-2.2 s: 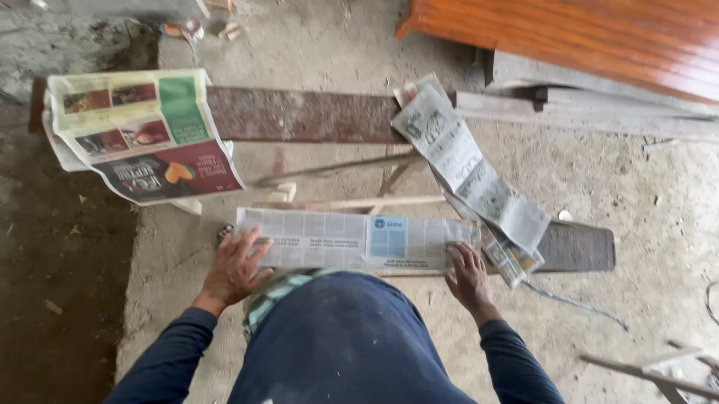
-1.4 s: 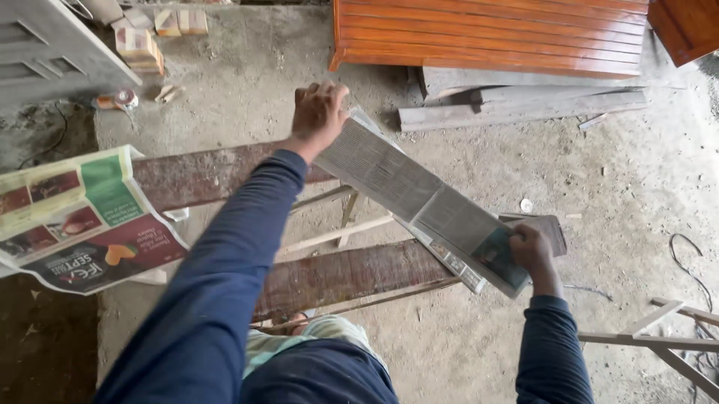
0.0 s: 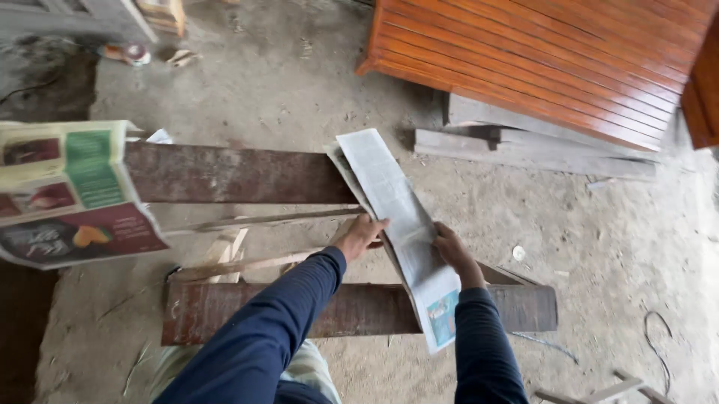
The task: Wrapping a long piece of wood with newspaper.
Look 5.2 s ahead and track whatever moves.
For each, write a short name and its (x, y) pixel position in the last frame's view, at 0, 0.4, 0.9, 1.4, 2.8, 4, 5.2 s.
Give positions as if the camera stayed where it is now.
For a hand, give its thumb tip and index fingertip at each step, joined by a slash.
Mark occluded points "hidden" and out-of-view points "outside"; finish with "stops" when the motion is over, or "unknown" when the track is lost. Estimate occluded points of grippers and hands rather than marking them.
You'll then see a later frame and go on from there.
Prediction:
folded newspaper strip with blue ad: (404, 233) (354, 183) (340, 201) (318, 198) stops
bunch of grey folded newspaper strips: (382, 233) (331, 203) (310, 231) (268, 257) stops
newspaper sheet with green and maroon ads: (65, 196) (65, 196) (65, 196) (80, 202) (231, 319) (259, 330) (280, 380)
left hand: (387, 217)/(374, 212) (343, 192)/(344, 199) (288, 266)/(291, 274) (29, 211)/outside (110, 225)/(155, 213) (174, 342)/(180, 334) (97, 357)/(105, 334)
right hand: (433, 236)/(427, 224) (400, 178)/(392, 160) (347, 202)/(350, 180) (211, 206)/(218, 188) (346, 324)/(330, 299) (354, 301)/(365, 281) (483, 391)/(484, 391)

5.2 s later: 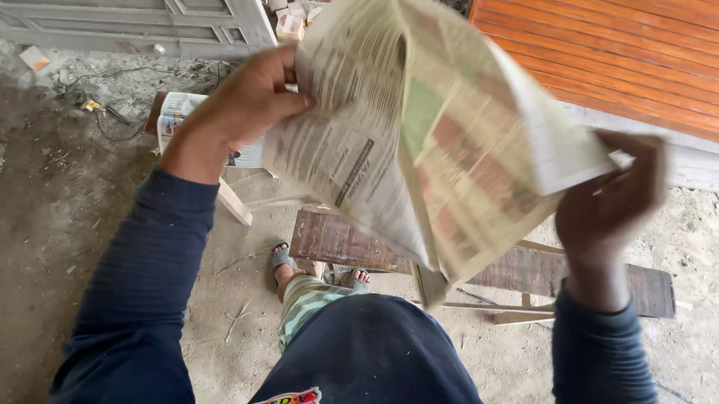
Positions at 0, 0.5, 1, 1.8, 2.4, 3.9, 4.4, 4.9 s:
newspaper sheet with green and maroon ads: (421, 151) (456, 212) (473, 243) (482, 231) (454, 221) (440, 257) (424, 262) (429, 229)

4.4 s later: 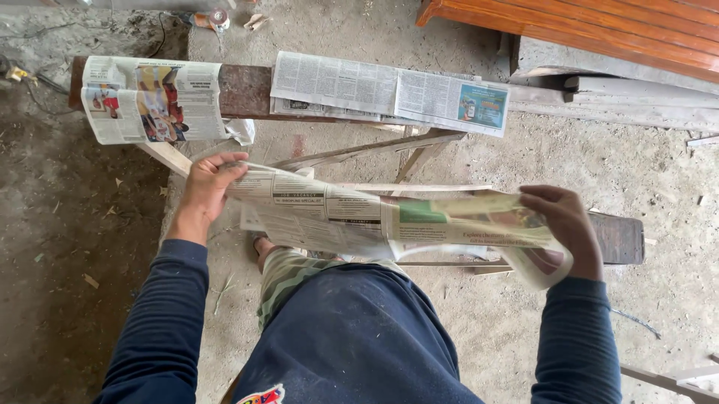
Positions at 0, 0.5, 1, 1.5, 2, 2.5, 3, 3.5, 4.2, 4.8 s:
newspaper sheet with green and maroon ads: (393, 222) (390, 190) (397, 184) (391, 243) (386, 241) (377, 242) (381, 236) (374, 246) (379, 250) (380, 252)
left hand: (243, 167)/(242, 155) (214, 151)/(205, 119) (192, 154)/(186, 149) (262, 187)/(260, 188) (346, 202)/(352, 186) (334, 233)/(327, 196) (262, 196)/(255, 195) (269, 194)/(262, 178) (335, 230)/(330, 202) (377, 214)/(370, 214)
right hand: (523, 199)/(519, 191) (579, 176)/(589, 158) (595, 189)/(597, 190) (522, 199)/(532, 213) (424, 201)/(441, 175) (391, 215)/(405, 186) (489, 192)/(513, 185) (474, 206)/(496, 195) (413, 221)/(422, 201) (396, 214)/(401, 213)

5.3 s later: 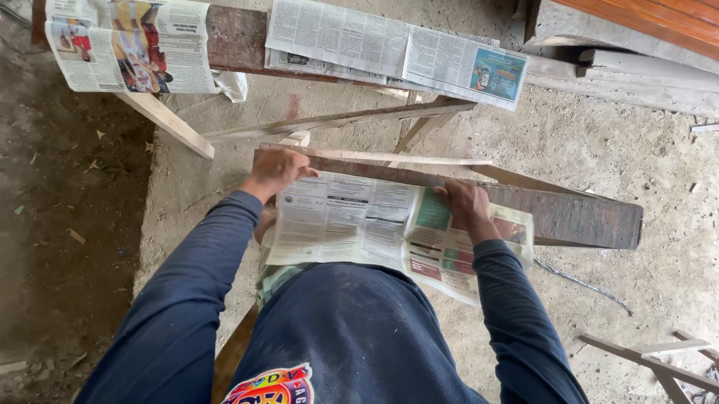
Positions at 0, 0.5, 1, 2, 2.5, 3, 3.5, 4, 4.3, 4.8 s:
newspaper sheet with green and maroon ads: (404, 228) (405, 228) (402, 225) (383, 209) (381, 217) (378, 218) (378, 218) (385, 216) stops
left hand: (319, 176)/(297, 173) (289, 178)/(287, 176) (289, 181)/(285, 182) (269, 155)/(267, 150) (268, 170)/(258, 165) (351, 201)/(354, 182) (343, 207)/(346, 184) (352, 185)/(348, 166) (353, 185)/(349, 171) (359, 184)/(351, 177)
right hand: (432, 189)/(446, 197) (436, 188)/(456, 191) (441, 189)/(456, 192) (422, 165)/(434, 172) (414, 170)/(429, 178) (375, 192)/(381, 166) (370, 199)/(373, 171) (374, 186)/(373, 170) (378, 186)/(385, 178) (375, 180)/(378, 178)

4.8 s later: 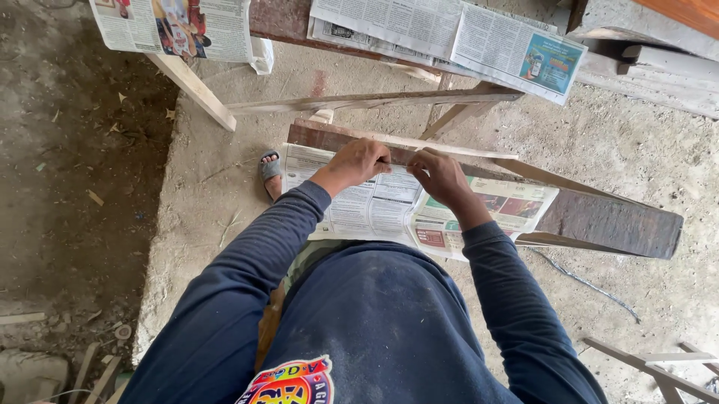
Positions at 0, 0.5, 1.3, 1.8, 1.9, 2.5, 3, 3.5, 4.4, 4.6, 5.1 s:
newspaper sheet with green and maroon ads: (413, 204) (417, 201) (416, 203) (409, 206) (411, 206) (407, 207) (409, 207) (402, 202) (389, 196) (385, 194) (394, 195)
left hand: (391, 172)/(383, 165) (362, 163)/(354, 157) (320, 149)/(318, 137) (321, 145)/(315, 140) (325, 147)/(319, 140) (352, 155)/(348, 151) (304, 129)/(299, 132) (323, 130)/(318, 125) (389, 157)/(382, 151) (367, 153)/(361, 150) (286, 129)/(284, 127)
right hand: (408, 170)/(411, 168) (418, 169)/(420, 169) (424, 162)/(427, 164) (370, 158)/(376, 157) (372, 157)/(377, 156) (371, 164)/(375, 161) (382, 164)/(384, 163) (381, 155)/(384, 151) (445, 164)/(447, 164) (460, 168)/(461, 169) (517, 177)/(513, 176)

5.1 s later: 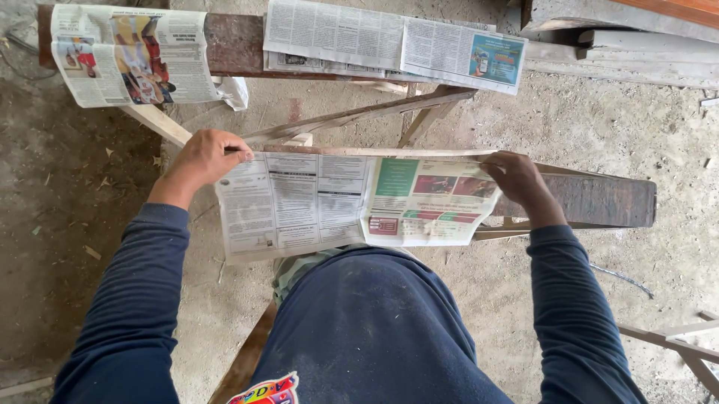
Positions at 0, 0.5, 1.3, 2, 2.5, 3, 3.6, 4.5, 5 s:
newspaper sheet with green and maroon ads: (366, 202) (376, 189) (391, 165) (384, 168) (389, 167) (393, 174) (379, 167) (373, 193) (373, 187)
left hand: (251, 157)/(250, 155) (234, 129)/(233, 131) (264, 172)/(243, 153) (255, 167)/(253, 174) (260, 158)/(254, 162) (260, 146)/(254, 155) (241, 149)/(245, 152) (237, 153)/(240, 156) (229, 146)/(234, 150)
right hand: (483, 165)/(480, 165) (518, 152)/(513, 150) (501, 180)/(517, 168) (507, 170)/(501, 170) (515, 139)/(508, 154) (514, 158)/(510, 173) (509, 157)/(503, 161) (506, 186)/(495, 188) (515, 178)/(505, 178)

